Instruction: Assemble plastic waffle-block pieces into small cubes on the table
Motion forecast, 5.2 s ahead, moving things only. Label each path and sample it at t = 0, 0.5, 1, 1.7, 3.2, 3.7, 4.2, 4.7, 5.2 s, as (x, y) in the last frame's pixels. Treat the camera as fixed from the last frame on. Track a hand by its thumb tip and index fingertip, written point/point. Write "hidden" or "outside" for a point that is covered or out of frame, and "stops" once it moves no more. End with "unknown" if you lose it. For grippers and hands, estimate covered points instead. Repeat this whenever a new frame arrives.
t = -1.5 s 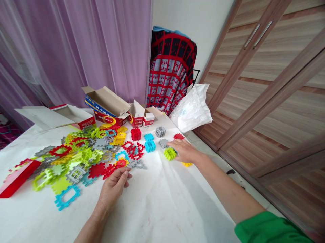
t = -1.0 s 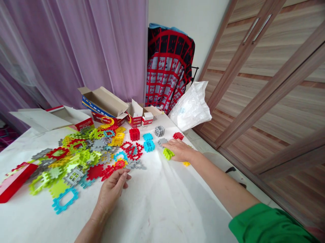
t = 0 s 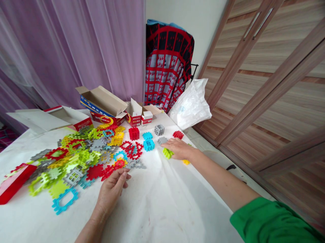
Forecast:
lime green open-frame waffle piece: hidden hidden hidden hidden (74, 173) (111, 178) (120, 173) (127, 179) (129, 177)
lime green solid waffle piece: (58, 188) (58, 188) (58, 188) (58, 188) hidden (115, 184) (112, 174) stops
left hand: (129, 172)/(129, 172) (129, 172)/(129, 172) (125, 170)/(127, 173) (104, 179)/(108, 179) (81, 166)/(85, 168) (110, 171)/(111, 180) (116, 178)/(122, 173) (126, 180)/(124, 181) (125, 179)/(123, 181)
right hand: (172, 154)/(161, 147) (181, 146)/(178, 144) (145, 173)/(144, 176) (141, 166)/(139, 170) (140, 168)/(138, 171) (134, 173)/(133, 166) (129, 175)/(127, 167) (133, 172)/(129, 165) (132, 183)/(125, 168)

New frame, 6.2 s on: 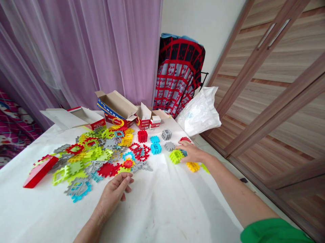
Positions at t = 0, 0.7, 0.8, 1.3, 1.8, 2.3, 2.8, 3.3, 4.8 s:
lime green solid waffle piece: (124, 171) (124, 171) (124, 171) (124, 171) (124, 171) (116, 178) (124, 176) (127, 178) (130, 176)
left hand: (133, 177)/(132, 177) (133, 177)/(132, 178) (133, 177)/(132, 178) (133, 176)/(132, 177) (98, 171)/(102, 177) (98, 170)/(104, 174) (123, 177)/(124, 175) (125, 179)/(124, 177) (126, 175)/(125, 182)
right hand: (182, 161)/(175, 149) (182, 162)/(173, 149) (182, 162)/(173, 149) (183, 160)/(174, 148) (157, 164)/(152, 163) (126, 178)/(123, 169) (138, 175)/(137, 173) (140, 179)/(138, 175) (135, 184)/(139, 169)

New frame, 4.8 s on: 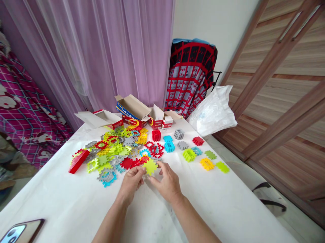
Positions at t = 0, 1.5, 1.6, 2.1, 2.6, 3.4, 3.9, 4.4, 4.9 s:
lime green solid waffle piece: (150, 167) (223, 165) stops
left hand: (146, 166)/(144, 174) (151, 168)/(148, 171) (152, 168)/(148, 171) (152, 169)/(148, 170) (152, 169)/(148, 171) (151, 169)/(147, 170) (143, 165)/(145, 170) (110, 164)/(122, 169) (112, 164)/(124, 169)
right hand: (153, 176)/(156, 163) (225, 172)/(226, 165) (225, 172)/(226, 165) (224, 172)/(226, 165) (223, 171)/(225, 166) (237, 170)/(235, 166) (217, 172)/(215, 169) (144, 155)/(141, 153) (140, 147)/(139, 147)

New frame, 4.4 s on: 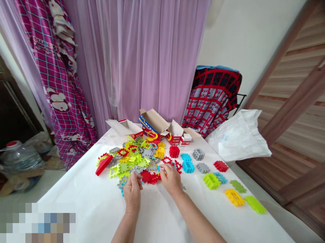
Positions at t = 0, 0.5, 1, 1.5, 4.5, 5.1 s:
lime green solid waffle piece: hidden (154, 160) (169, 183) (169, 183) (255, 199) (255, 200)
right hand: (163, 170)/(159, 167) (159, 161)/(158, 161) (177, 190)/(177, 183) (171, 190)/(174, 182) (266, 209)/(263, 202) (260, 210)/(261, 202)

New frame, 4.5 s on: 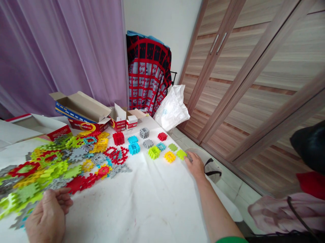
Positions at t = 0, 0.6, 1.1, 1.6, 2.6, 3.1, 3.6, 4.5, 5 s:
lime green open-frame waffle piece: (7, 205) (7, 205) (7, 205) (7, 205) (7, 205) (7, 205) (7, 205) (81, 178) (107, 181)
right hand: (186, 157)/(186, 153) (184, 159)/(185, 153) (185, 160)/(184, 154) (185, 160)/(184, 154) (186, 159)/(185, 154) (167, 160)/(165, 155) (114, 172)/(111, 171) (114, 171)/(110, 172) (118, 172)/(115, 171)

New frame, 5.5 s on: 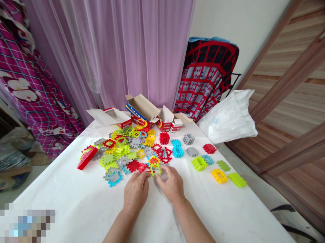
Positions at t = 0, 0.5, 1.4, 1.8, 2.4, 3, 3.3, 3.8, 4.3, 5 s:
lime green open-frame waffle piece: (155, 168) (155, 169) (187, 166) (238, 175) stops
left hand: (144, 178)/(149, 177) (143, 180)/(150, 177) (145, 178)/(149, 176) (146, 178)/(148, 176) (147, 178)/(148, 175) (147, 179)/(148, 175) (146, 179)/(148, 175) (146, 179)/(147, 175) (146, 178)/(148, 176) (116, 168)/(118, 161)
right hand: (160, 174)/(160, 169) (158, 175)/(160, 167) (190, 175)/(193, 170) (245, 181)/(248, 179) (244, 183)/(245, 179) (244, 184)/(244, 179) (244, 184)/(244, 179) (261, 186)/(254, 182) (259, 189)/(254, 184) (176, 170)/(174, 167)

